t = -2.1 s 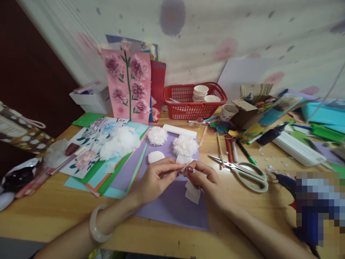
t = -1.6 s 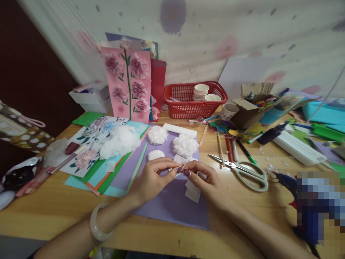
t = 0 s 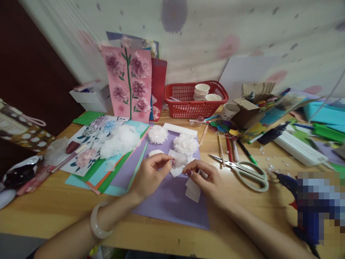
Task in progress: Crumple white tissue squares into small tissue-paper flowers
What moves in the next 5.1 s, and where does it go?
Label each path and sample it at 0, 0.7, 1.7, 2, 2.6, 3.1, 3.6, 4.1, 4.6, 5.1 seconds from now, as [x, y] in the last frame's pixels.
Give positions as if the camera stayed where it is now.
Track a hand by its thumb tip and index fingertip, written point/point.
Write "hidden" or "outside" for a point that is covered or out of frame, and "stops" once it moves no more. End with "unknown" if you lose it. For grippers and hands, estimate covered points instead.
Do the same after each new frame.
small stack of white tissue squares: [180, 162] [180, 163] [179, 163] [199, 174] [196, 176] [190, 170] [187, 164] [187, 165] [186, 170] [185, 168]
left hand: [172, 161]/[176, 162] [172, 161]/[173, 161] [169, 160]/[166, 155] [123, 133]/[124, 129] [192, 174]/[195, 170] [184, 170]/[190, 171] [183, 169]/[178, 172] [183, 163]/[179, 166] [180, 163]/[180, 169] [180, 165]/[181, 170]
right hand: [188, 171]/[186, 177] [186, 168]/[185, 174] [186, 170]/[183, 175] [193, 156]/[185, 164] [200, 151]/[187, 159] [201, 158]/[186, 155] [189, 165]/[186, 164] [190, 162]/[189, 162] [189, 166]/[188, 167] [190, 163]/[188, 163]

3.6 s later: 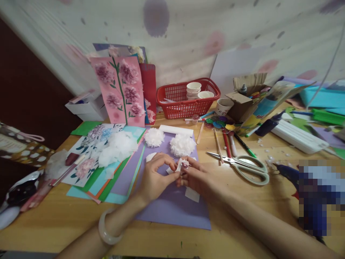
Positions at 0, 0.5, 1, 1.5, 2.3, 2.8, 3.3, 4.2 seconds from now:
small stack of white tissue squares: [182, 165] [182, 166] [180, 171] [180, 170] [179, 163] [182, 164] stops
left hand: [179, 170]/[173, 174] [177, 164]/[174, 168] [174, 165]/[175, 171] [174, 167]/[176, 172] [173, 165]/[175, 166] [176, 169]/[181, 165] [176, 166]/[181, 165] [173, 166]/[175, 167]
right hand: [183, 167]/[182, 165] [183, 163]/[184, 163] [183, 167]/[183, 168] [183, 164]/[183, 164] [185, 166]/[184, 170] [184, 164]/[185, 173] [184, 165]/[186, 174] [183, 167]/[185, 177]

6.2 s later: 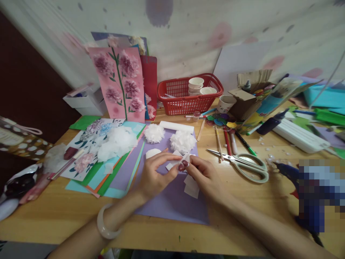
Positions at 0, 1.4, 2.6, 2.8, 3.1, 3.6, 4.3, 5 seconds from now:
small stack of white tissue squares: [184, 160] [183, 154] [180, 170] [179, 170] [179, 172] [179, 173] [183, 163] [178, 166]
left hand: [179, 164]/[182, 161] [169, 151]/[164, 152] [178, 175]/[163, 172] [177, 173]/[163, 169] [177, 174]/[163, 168] [179, 175]/[165, 169] [130, 134]/[129, 130] [178, 167]/[169, 168]
right hand: [184, 162]/[184, 173] [186, 157]/[192, 170] [185, 176]/[192, 176] [184, 178]/[187, 175] [183, 182]/[184, 179] [186, 182]/[183, 181] [192, 172]/[190, 175] [185, 171]/[186, 172]

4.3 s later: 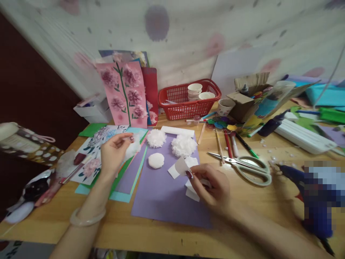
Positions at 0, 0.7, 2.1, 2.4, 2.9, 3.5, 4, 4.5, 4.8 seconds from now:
left hand: [133, 140]/[132, 136] [178, 170]/[169, 171] [174, 169]/[179, 168] [176, 169]/[177, 171] [175, 172]/[180, 167] [175, 170]/[181, 168] [173, 172]/[180, 168] [174, 171]/[180, 169] [174, 170]/[177, 171]
right hand: [190, 175]/[189, 177] [184, 174]/[186, 175] [183, 167]/[182, 172] [181, 170]/[182, 173] [182, 168]/[181, 174] [183, 168]/[181, 173] [183, 169]/[181, 174] [182, 170]/[180, 175] [180, 171]/[178, 174]

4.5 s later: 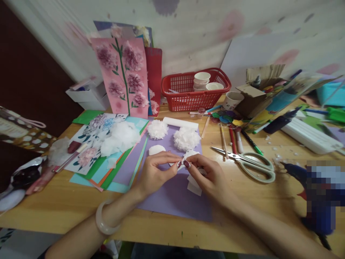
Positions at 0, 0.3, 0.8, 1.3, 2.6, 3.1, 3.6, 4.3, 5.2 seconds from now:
small stack of white tissue squares: [183, 160] [182, 159] [181, 151] [181, 161] [185, 160] [184, 161] [182, 159] [184, 159] [185, 158]
left hand: [178, 164]/[185, 162] [178, 164]/[182, 164] [168, 150]/[168, 150] [176, 158]/[174, 159] [181, 163]/[178, 167] [185, 168]/[178, 170] [174, 155]/[169, 145] [177, 158]/[174, 144] [181, 159]/[182, 159]
right hand: [187, 164]/[184, 168] [185, 164]/[181, 168] [190, 159]/[187, 164] [188, 160]/[185, 166] [192, 157]/[182, 153] [186, 162]/[187, 166] [189, 158]/[192, 160] [191, 156]/[198, 168] [189, 156]/[184, 168]

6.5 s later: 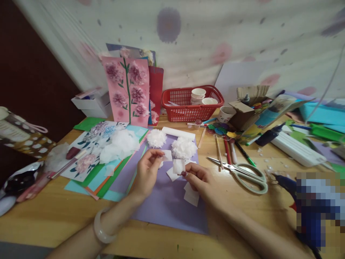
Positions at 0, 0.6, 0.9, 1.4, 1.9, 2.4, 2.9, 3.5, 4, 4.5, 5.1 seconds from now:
small stack of white tissue squares: [178, 166] [181, 167] [182, 167] [181, 168] [177, 165] [184, 168] [181, 168] [180, 165] [188, 170] [182, 170] [179, 171]
left hand: [162, 156]/[162, 154] [173, 169]/[182, 162] [179, 172]/[180, 170] [180, 173]/[175, 174] [168, 162]/[168, 163] [179, 172]/[183, 168] [181, 172]/[176, 175] [166, 156]/[162, 151] [133, 136]/[128, 127] [181, 173]/[181, 168] [176, 168]/[175, 165]
right hand: [182, 172]/[182, 177] [182, 170]/[183, 178] [187, 172]/[182, 176] [184, 170]/[184, 179] [182, 172]/[184, 178] [188, 165]/[185, 178] [184, 169]/[183, 178] [185, 169]/[185, 176] [191, 159]/[183, 161] [195, 159]/[183, 157] [183, 169]/[184, 170]

